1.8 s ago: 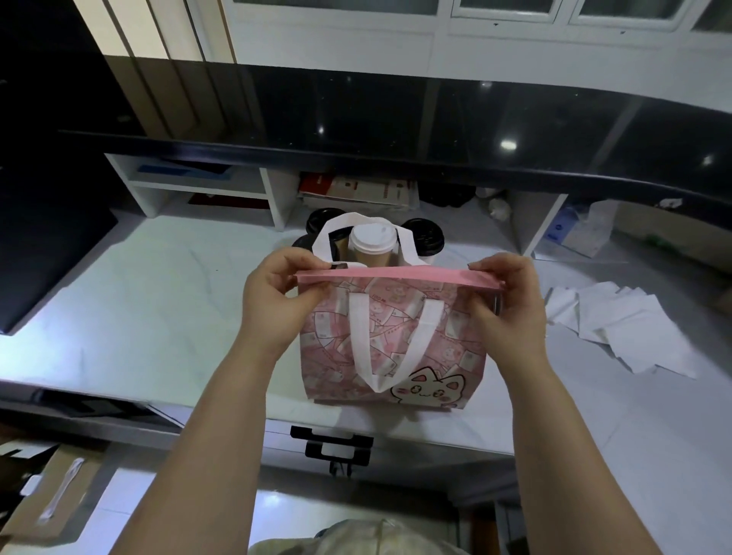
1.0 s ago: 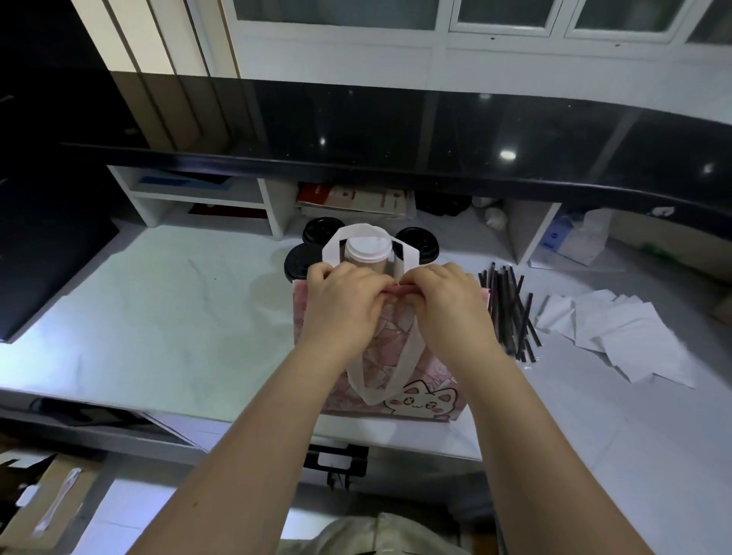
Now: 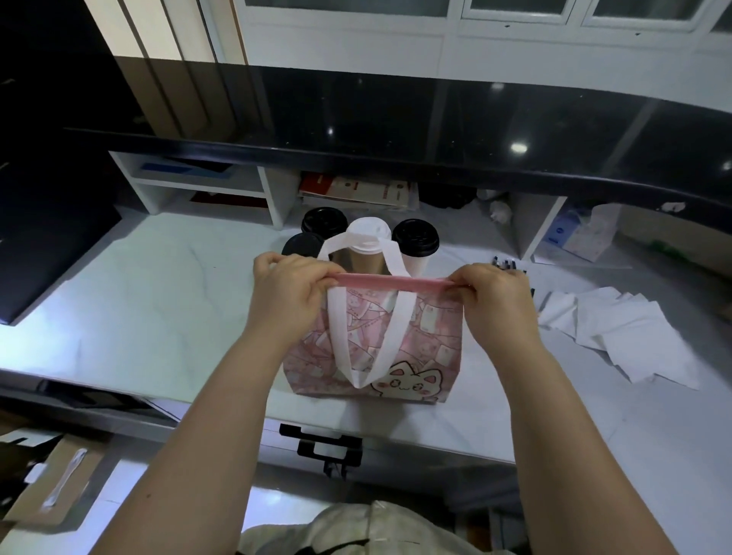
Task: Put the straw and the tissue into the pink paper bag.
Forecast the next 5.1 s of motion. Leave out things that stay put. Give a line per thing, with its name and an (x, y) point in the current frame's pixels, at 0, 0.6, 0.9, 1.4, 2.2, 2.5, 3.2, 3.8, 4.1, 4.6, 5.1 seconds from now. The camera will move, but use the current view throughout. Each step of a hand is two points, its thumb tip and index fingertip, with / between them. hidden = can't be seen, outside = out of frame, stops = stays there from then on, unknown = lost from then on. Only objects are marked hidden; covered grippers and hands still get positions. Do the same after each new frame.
pink cat-print bag: (375, 336) (374, 337) (363, 335) (378, 328) (386, 327) (380, 308) (377, 301) (391, 327) (397, 318) (401, 303) (396, 299)
left hand: (329, 272)/(343, 271) (333, 273)/(341, 270) (307, 301)/(287, 265) (290, 289)/(264, 266) (294, 298)/(277, 277) (299, 301)/(284, 270) (304, 279)/(322, 261) (348, 280)/(348, 280) (346, 295)/(344, 294) (359, 289)/(368, 274) (377, 299)/(379, 299)
right hand: (458, 289)/(447, 287) (456, 287)/(447, 276) (378, 286)/(370, 266) (342, 287)/(313, 258) (323, 249)/(315, 254) (351, 232)/(332, 229) (357, 279)/(368, 268) (394, 243)/(391, 243) (399, 233)/(393, 228) (394, 264)/(401, 254) (432, 253)/(428, 257)

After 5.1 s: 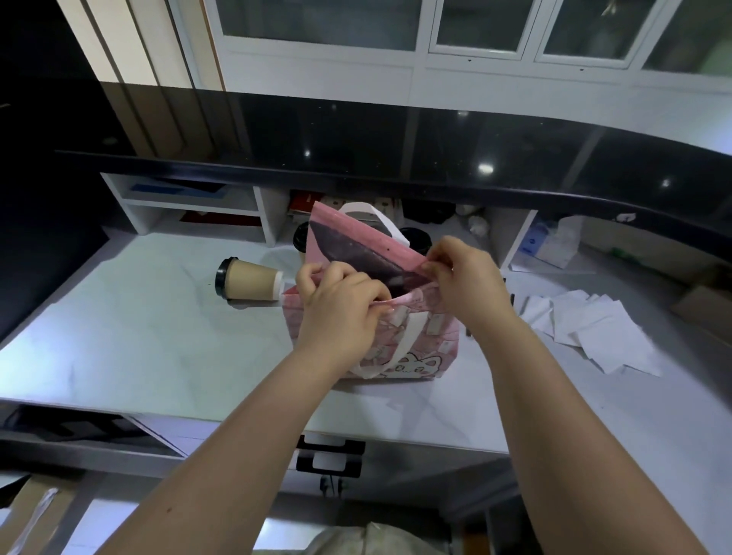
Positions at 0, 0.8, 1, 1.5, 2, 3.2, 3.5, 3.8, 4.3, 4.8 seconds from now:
pink cat-print bag: (389, 309) (392, 318) (365, 298) (369, 306) stops
white tissue: hidden hidden hidden hidden (606, 325) (608, 314) (640, 271) (576, 215) (372, 220) (373, 263)
left hand: (384, 303)/(386, 303) (417, 271)/(413, 275) (463, 264)/(461, 258) (579, 342)/(592, 336) (577, 324)/(576, 310) (579, 308)/(590, 285) (592, 259)/(613, 220) (521, 204)/(538, 162) (332, 250)/(346, 220) (334, 249)/(341, 201)
right hand: (430, 261)/(426, 264) (445, 200)/(457, 206) (497, 238)/(507, 242) (643, 367)/(639, 352) (630, 340)/(616, 317) (619, 326)/(621, 323) (651, 276)/(663, 278) (596, 219)/(605, 210) (393, 223)/(395, 212) (396, 241)/(387, 220)

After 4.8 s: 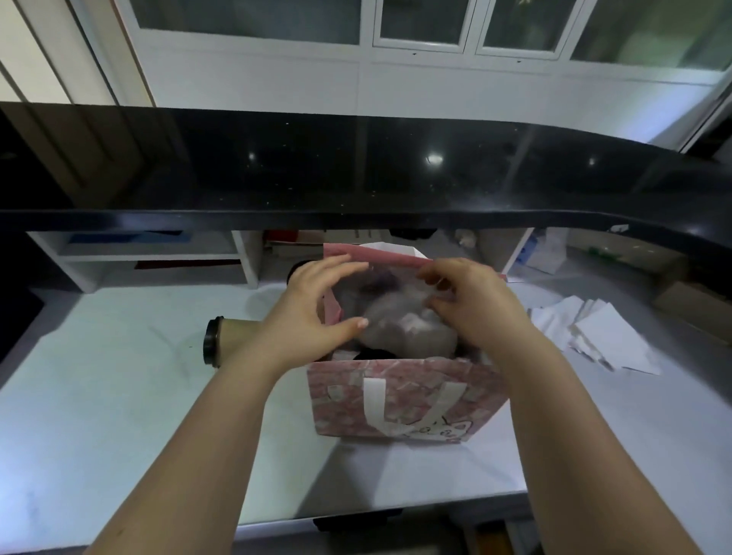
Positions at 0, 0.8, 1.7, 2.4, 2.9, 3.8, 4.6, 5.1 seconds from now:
left hand: (365, 318)/(366, 261) (360, 349)/(360, 335) (354, 328)/(319, 303) (421, 317)/(407, 312) (396, 310)/(408, 313) (343, 333)/(345, 326) (338, 340)/(337, 323) (347, 398)/(342, 394)
right hand: (429, 297)/(416, 274) (483, 348)/(478, 346) (467, 315)/(500, 293) (416, 344)/(407, 308) (432, 319)/(417, 320) (466, 318)/(456, 316) (490, 317)/(482, 306) (479, 373)/(486, 365)

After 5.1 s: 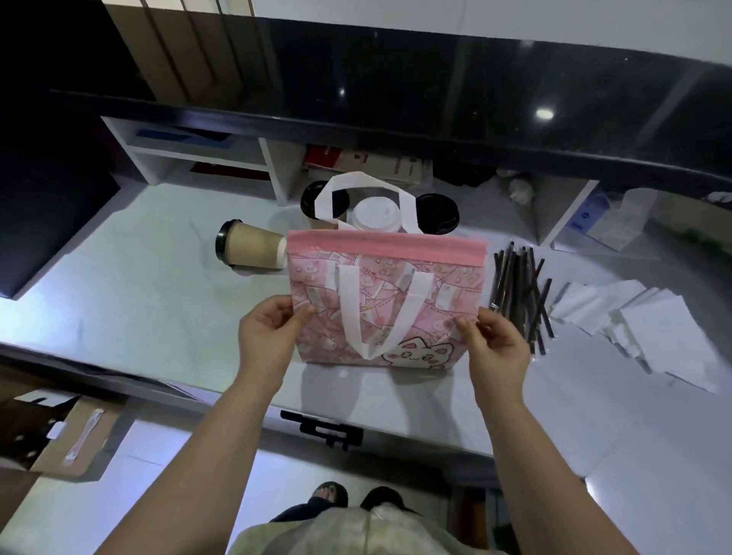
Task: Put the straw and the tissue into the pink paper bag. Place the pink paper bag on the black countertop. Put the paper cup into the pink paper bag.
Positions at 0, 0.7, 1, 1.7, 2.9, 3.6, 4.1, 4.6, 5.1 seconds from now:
pink cat-print bag: (385, 300) (393, 287) (558, 284) hidden hidden hidden hidden hidden hidden
left hand: (312, 308)/(307, 302) (309, 305)/(311, 289) (399, 268)/(409, 255) unknown
right hand: (457, 320)/(463, 312) (474, 359)/(490, 339) (690, 488)/outside unknown

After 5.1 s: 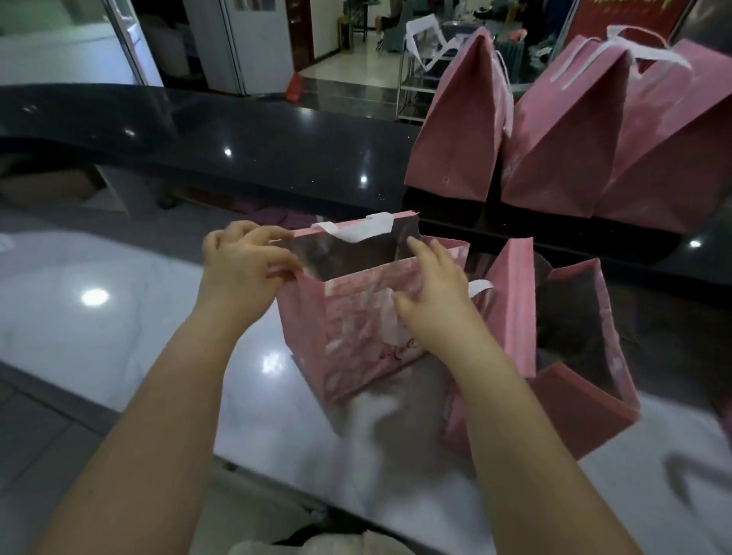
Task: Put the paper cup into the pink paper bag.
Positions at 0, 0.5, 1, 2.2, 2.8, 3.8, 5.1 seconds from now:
pink cat-print bag: (366, 309) (339, 309) (251, 304) outside outside outside outside
left hand: (288, 275)/(297, 272) (276, 322)/(263, 316) (159, 337)/(162, 330) outside outside outside outside
right hand: (397, 288)/(410, 235) (391, 280)/(413, 255) (316, 294)/(313, 287) outside outside outside outside

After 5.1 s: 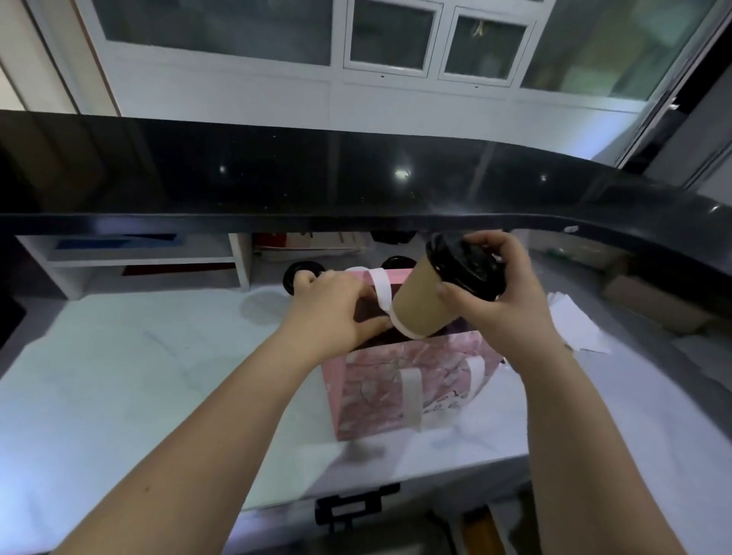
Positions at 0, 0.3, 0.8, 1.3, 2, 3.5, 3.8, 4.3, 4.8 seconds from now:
pink cat-print bag: (406, 366) (408, 364) (414, 370) (420, 372) (416, 372) (377, 338) (377, 338) (377, 338) (431, 369)
brown paper cup with black lid: (446, 286) (463, 289) (429, 352) (391, 358) hidden hidden hidden hidden hidden
brown paper cup with black lid: (301, 277) (301, 277) (301, 277) (301, 277) (301, 277) (305, 276) (239, 269) (350, 204) (504, 256)
left hand: (395, 310)/(388, 300) (402, 352)/(388, 269) (406, 414)/(402, 281) (407, 425)/(400, 289) (410, 399)/(393, 286) (216, 289)/(222, 265) (183, 272)/(188, 240) (302, 228)/(306, 191) (426, 317)/(429, 302)
right hand: (437, 286)/(467, 240) (447, 301)/(483, 245) (431, 383)/(429, 324) (390, 391)/(385, 314) (375, 392)/(368, 335) (286, 290)/(291, 257) (237, 281)/(235, 243) (345, 223)/(342, 156) (504, 272)/(502, 200)

